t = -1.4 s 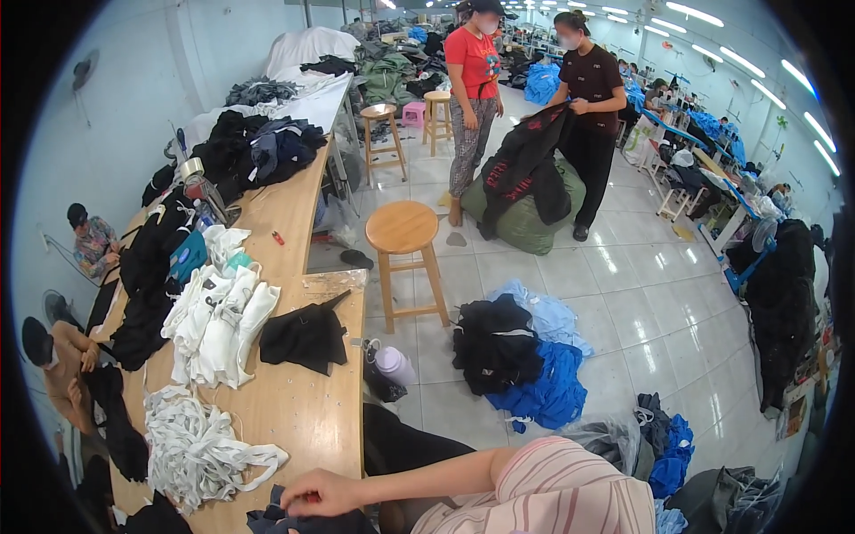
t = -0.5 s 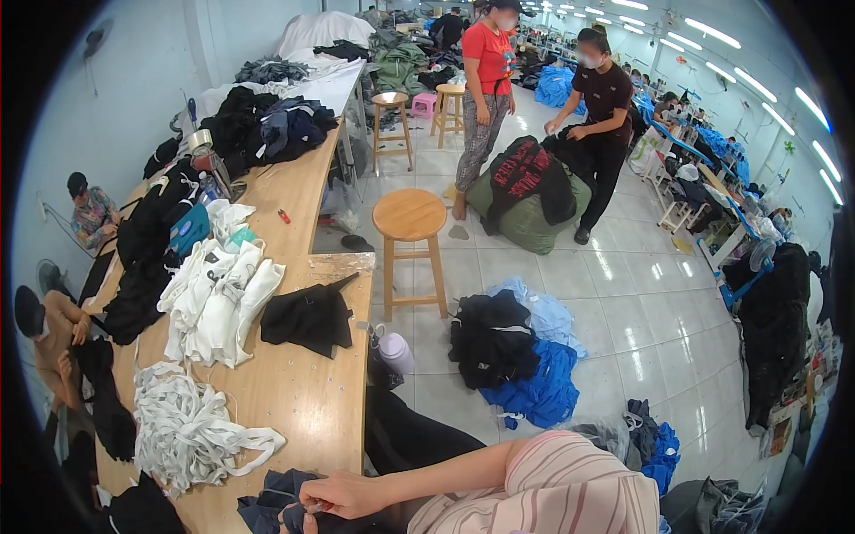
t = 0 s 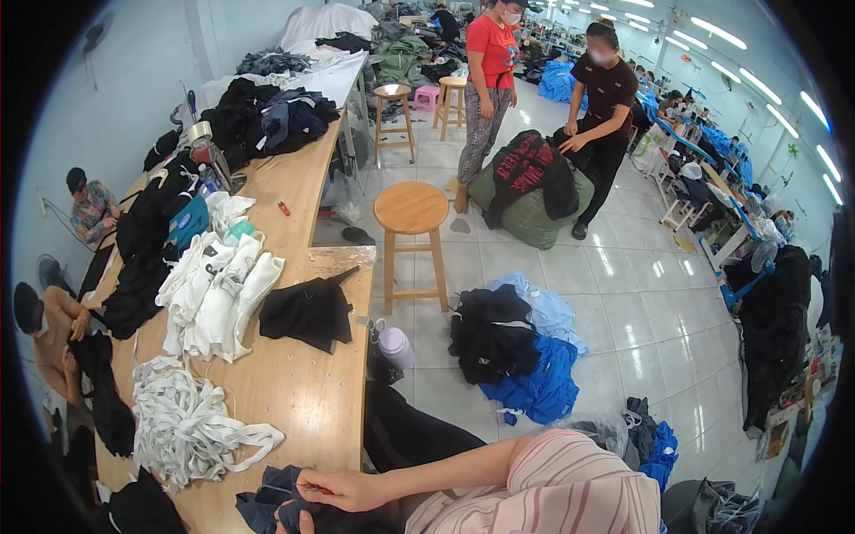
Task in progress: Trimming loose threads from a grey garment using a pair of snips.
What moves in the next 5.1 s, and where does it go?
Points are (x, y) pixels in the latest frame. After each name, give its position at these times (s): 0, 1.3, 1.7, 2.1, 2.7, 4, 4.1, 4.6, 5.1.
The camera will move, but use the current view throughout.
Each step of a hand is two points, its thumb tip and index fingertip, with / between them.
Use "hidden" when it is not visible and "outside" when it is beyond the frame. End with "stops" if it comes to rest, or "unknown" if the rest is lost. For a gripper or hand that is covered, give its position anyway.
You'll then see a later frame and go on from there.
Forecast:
grey garment: (287, 506) outside outside outside outside outside outside outside outside
red-handled thread snips: hidden (351, 503) (346, 505) (340, 483) (343, 501) (331, 461) (328, 453) (320, 449) (334, 468)
left hand: (304, 513)/(302, 507) (324, 510)/(314, 506) (325, 512)/(312, 509) (325, 515)/(313, 508) (326, 512)/(314, 507) (324, 490)/(314, 493) (324, 488)/(313, 489) (314, 496)/(308, 498) (332, 505)/(324, 502)
right hand: (309, 499)/(312, 494) (336, 493)/(311, 494) (338, 496)/(316, 499) (337, 491)/(316, 486) (341, 492)/(316, 496) (313, 473)/(315, 466) (311, 465)/(319, 459) (304, 462)/(302, 458) (312, 469)/(298, 471)

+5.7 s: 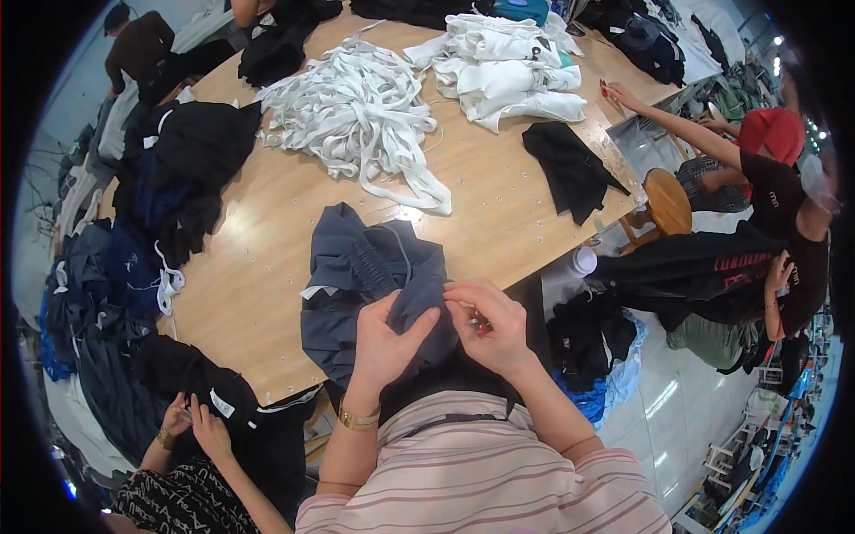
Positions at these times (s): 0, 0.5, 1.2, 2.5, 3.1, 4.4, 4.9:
grey garment: (371, 284) (376, 280) (385, 282) (387, 281) (394, 259) stops
red-handled thread snips: (478, 322) (495, 287) (508, 267) (503, 284) (478, 259) (476, 267) (480, 266)
left hand: (434, 313)/(431, 301) (440, 305)/(438, 298) (440, 300)/(442, 278) (446, 294)/(452, 291) (433, 275)/(436, 272) (445, 278)/(442, 272) (447, 283)/(444, 274)
right hand: (453, 306)/(454, 294) (462, 287)/(458, 277) (463, 268)/(470, 266) (480, 277)/(481, 276) (463, 263)/(463, 265) (461, 270)/(457, 277) (457, 268)/(450, 280)

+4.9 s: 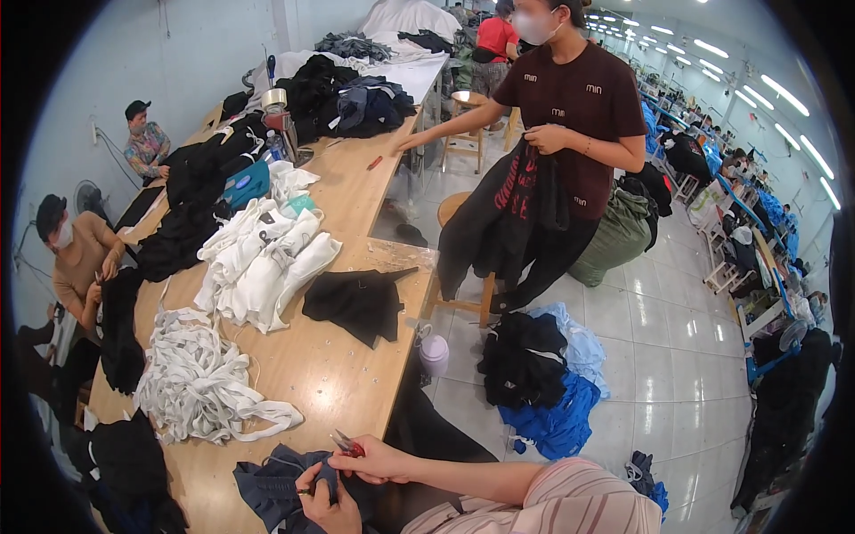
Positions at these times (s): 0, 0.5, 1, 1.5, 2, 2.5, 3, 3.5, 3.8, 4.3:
grey garment: (287, 489) (288, 489) (289, 493) (293, 503) (294, 507) stops
red-handled thread snips: (347, 445) (349, 449) (343, 463) (346, 477) (358, 456) (353, 464) (360, 456) (360, 472) (354, 478) (362, 475)
right hand: (331, 461)/(339, 469) (333, 460)/(339, 462) (331, 475)/(318, 462) (332, 488)/(319, 478) (341, 468)/(336, 464) (340, 473)/(334, 469) (345, 466)/(342, 460) (346, 480)/(345, 477) (342, 479)/(328, 470) (345, 483)/(345, 481)

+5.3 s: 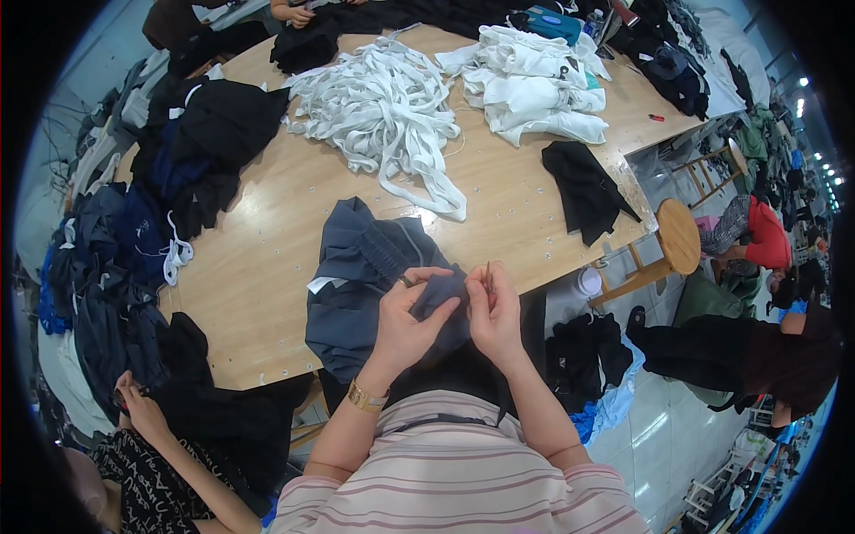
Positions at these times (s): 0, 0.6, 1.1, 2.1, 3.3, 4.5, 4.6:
red-handled thread snips: (489, 287) (499, 301) (474, 319) (482, 318) (502, 265) (449, 269) (451, 270)
left hand: (454, 303)/(451, 290) (443, 301)/(444, 289) (447, 300)/(450, 290) (449, 306)/(450, 288) (409, 293)/(412, 296) (427, 303)/(430, 277) (426, 302)/(428, 282)
right hand: (468, 284)/(469, 285) (471, 288)/(473, 281) (461, 301)/(460, 294) (464, 299)/(465, 295) (465, 280)/(473, 275) (421, 276)/(422, 275) (423, 278)/(424, 276)

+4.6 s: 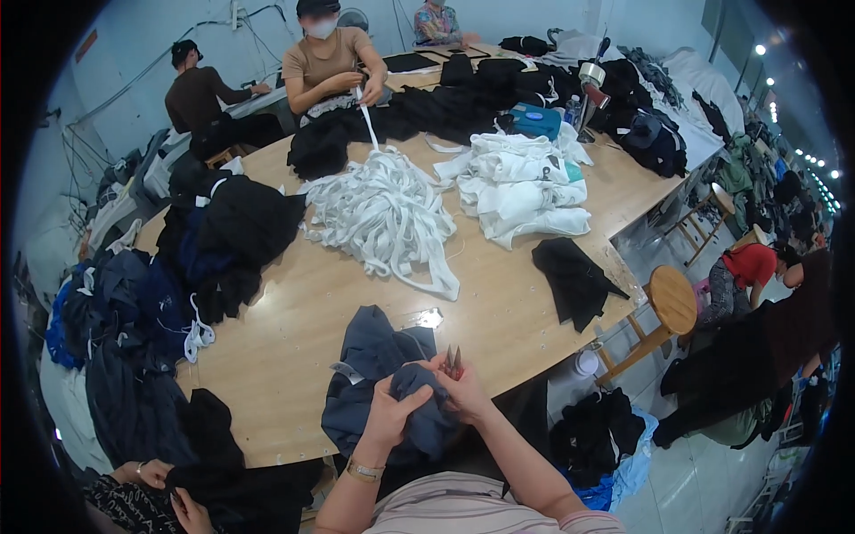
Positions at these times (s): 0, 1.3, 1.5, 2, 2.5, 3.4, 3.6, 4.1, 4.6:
red-handled thread snips: (454, 362) (454, 391) (453, 390) (455, 391) (456, 395) stops
right hand: (429, 369)/(430, 367) (440, 390)/(441, 372) (439, 392)/(441, 373) (440, 394)/(443, 374) (460, 374)/(443, 372) unknown

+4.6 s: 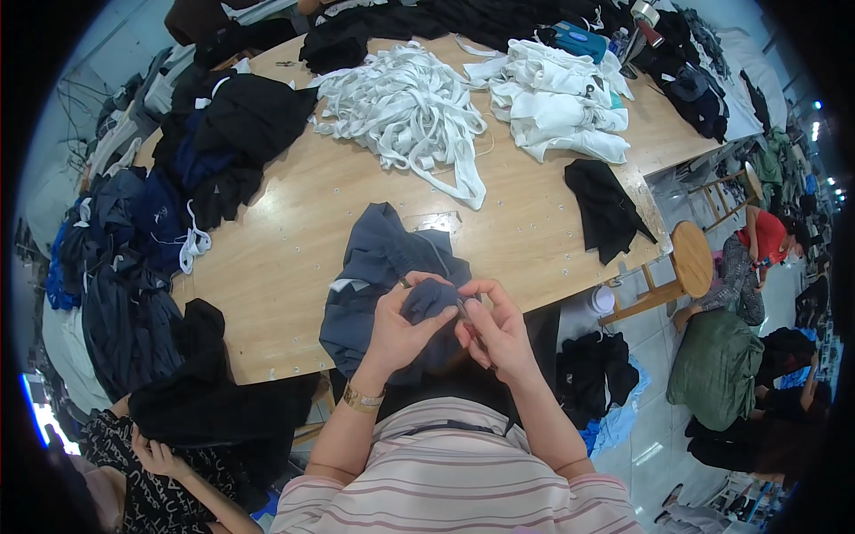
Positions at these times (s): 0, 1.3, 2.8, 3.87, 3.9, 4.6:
red-handled thread snips: (472, 324) (472, 327) (476, 331) (495, 303) (495, 304) (488, 302)

